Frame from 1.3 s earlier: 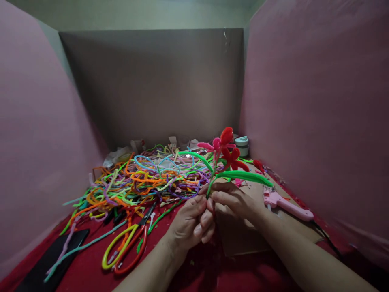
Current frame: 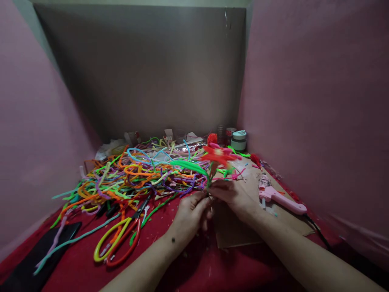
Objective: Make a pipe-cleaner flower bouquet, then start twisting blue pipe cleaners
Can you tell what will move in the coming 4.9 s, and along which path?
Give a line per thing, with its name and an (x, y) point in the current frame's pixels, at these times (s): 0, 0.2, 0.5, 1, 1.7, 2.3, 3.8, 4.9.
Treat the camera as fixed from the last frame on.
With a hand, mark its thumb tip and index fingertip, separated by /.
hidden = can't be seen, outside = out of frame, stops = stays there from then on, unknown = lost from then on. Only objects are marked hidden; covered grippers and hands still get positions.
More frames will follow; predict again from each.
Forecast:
red and pink pipe-cleaner flower bouquet: (212, 163) (208, 166) (212, 167) (218, 170) (222, 162) (214, 169) (228, 168) (212, 173)
scissors with yellow and red handles: (121, 235) (121, 235) (121, 235) (121, 235) (121, 235) (121, 235) hidden (198, 231)
yellow tape roll with white perforated core: hidden (224, 217) (225, 214) hidden hidden (226, 215) (228, 196) hidden
right hand: (208, 189)/(211, 198) (211, 191)/(212, 201) (215, 192)/(213, 200) (214, 197)/(212, 203) (218, 194)/(213, 195) (213, 187)/(216, 200) (219, 184)/(217, 191) (220, 193)/(216, 196)

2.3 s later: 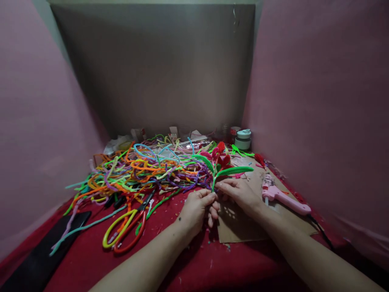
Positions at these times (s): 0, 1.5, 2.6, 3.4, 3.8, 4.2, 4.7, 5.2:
red and pink pipe-cleaner flower bouquet: (217, 166) (231, 166) (215, 170) (209, 174) stops
scissors with yellow and red handles: (128, 225) hidden (199, 225) (187, 228) (161, 229) (137, 229) stops
yellow tape roll with white perforated core: (229, 211) (230, 193) hidden hidden hidden hidden (228, 194) (233, 193)
right hand: (216, 183)/(219, 196) (222, 181)/(219, 188) (223, 189)/(219, 193) (223, 191)/(217, 196) (224, 190)/(217, 196) (222, 195)/(217, 203) (218, 199)/(215, 192) (227, 195)/(223, 194)

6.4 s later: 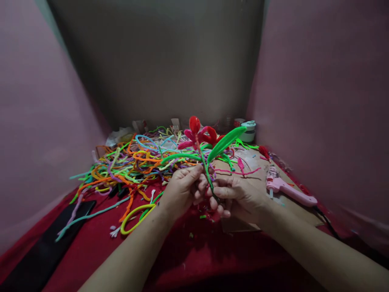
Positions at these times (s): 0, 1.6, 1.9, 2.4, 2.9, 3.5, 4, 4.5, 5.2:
red and pink pipe-cleaner flower bouquet: (202, 148) (200, 154) (198, 158) (201, 154) (210, 160) (205, 154) (203, 153) (196, 154) (190, 163)
left hand: (206, 169)/(205, 186) (206, 174)/(199, 181) (211, 175)/(202, 183) (213, 175)/(212, 176) unknown
right hand: (213, 192)/(208, 195) (201, 180)/(201, 185) (204, 179)/(202, 180) (202, 183)/(207, 178) (216, 167)/(216, 162) (214, 167)/(214, 176) (215, 164)/(214, 169) (204, 175)/(202, 176) (205, 180)/(212, 186)

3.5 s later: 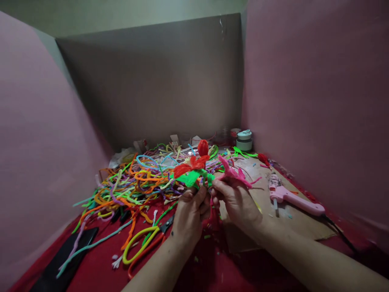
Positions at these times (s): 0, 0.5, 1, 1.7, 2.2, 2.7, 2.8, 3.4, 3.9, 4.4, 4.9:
red and pink pipe-cleaner flower bouquet: (203, 170) (201, 170) (194, 171) (189, 181) (188, 198) (193, 163) (194, 160) (196, 166) (208, 162) (206, 161) (199, 169)
left hand: (208, 187)/(200, 198) (206, 185)/(207, 193) (205, 185)/(205, 187) (200, 191)/(188, 199) unknown
right hand: (213, 182)/(213, 192) (213, 180)/(213, 184) (204, 192)/(202, 193) (205, 197)/(213, 203) (209, 199)/(216, 201) (209, 180)/(212, 184) (207, 177)/(208, 181) (210, 179)/(210, 176) (208, 183)/(208, 185) (204, 186)/(204, 193) (202, 189)/(199, 191)

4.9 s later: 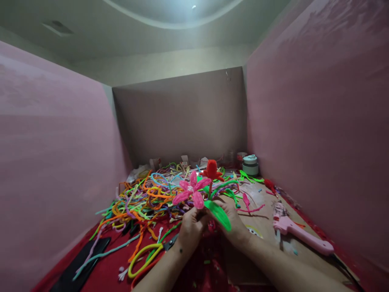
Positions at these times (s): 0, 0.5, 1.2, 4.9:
red and pink pipe-cleaner flower bouquet: (204, 191) (211, 188) (210, 187) (150, 159)
right hand: (205, 210)/(202, 211) (207, 209)/(203, 209) (215, 200)/(215, 201) (184, 170)/(182, 170)

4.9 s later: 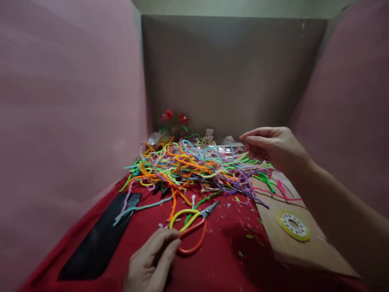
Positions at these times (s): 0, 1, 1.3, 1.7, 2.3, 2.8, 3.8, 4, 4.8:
scissors with yellow and red handles: (191, 225) (191, 208) (184, 207) (209, 213) (219, 208) (226, 212) stops
dark pink pipe cleaner: (283, 197) (283, 197) (283, 197) (288, 186) (263, 163) (217, 193) (211, 199) (209, 202) hidden
right hand: (244, 139)/(241, 138) (285, 218)/(266, 203) (264, 200)/(254, 199) (271, 186)/(265, 187) (283, 166)/(277, 166) (243, 201)/(239, 207) (235, 206)/(235, 218) (230, 211)/(230, 224) (230, 223)/(231, 238)

